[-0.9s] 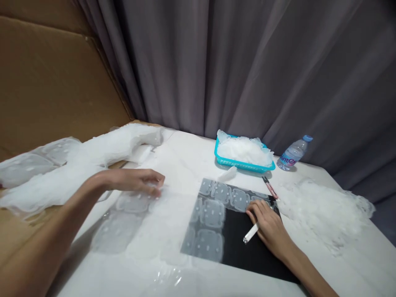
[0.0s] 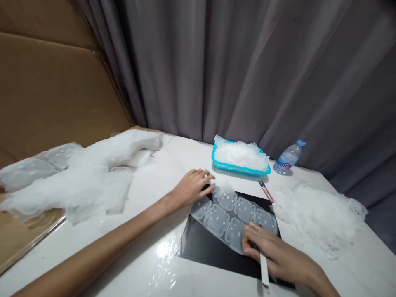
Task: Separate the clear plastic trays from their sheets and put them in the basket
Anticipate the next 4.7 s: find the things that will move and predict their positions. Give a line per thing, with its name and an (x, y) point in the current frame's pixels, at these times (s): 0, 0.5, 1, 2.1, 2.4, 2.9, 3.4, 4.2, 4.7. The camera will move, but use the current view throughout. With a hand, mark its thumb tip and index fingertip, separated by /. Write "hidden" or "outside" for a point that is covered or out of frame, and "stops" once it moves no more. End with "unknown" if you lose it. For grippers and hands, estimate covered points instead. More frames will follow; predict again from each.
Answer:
white craft knife: (264, 267) (279, 278) (256, 225) (226, 226) (226, 229) (224, 224) (224, 231) (226, 235) (228, 232)
clear plastic tray sheet: (233, 218) (232, 226) (232, 235) (230, 232) stops
left hand: (212, 187)/(212, 181) (209, 201)/(202, 201) (205, 229)/(208, 219) (204, 229)/(206, 222) (204, 229)/(206, 221) (205, 229)/(208, 218) (204, 208)/(198, 212) (205, 204)/(204, 214) (205, 208)/(202, 215)
right hand: (247, 249)/(248, 255) (261, 265)/(265, 276) (251, 216)/(234, 218) (212, 220)/(207, 221) (210, 221)/(206, 219) (210, 218)/(206, 219) (210, 216)/(202, 209) (211, 218)/(204, 207) (212, 211)/(204, 205)

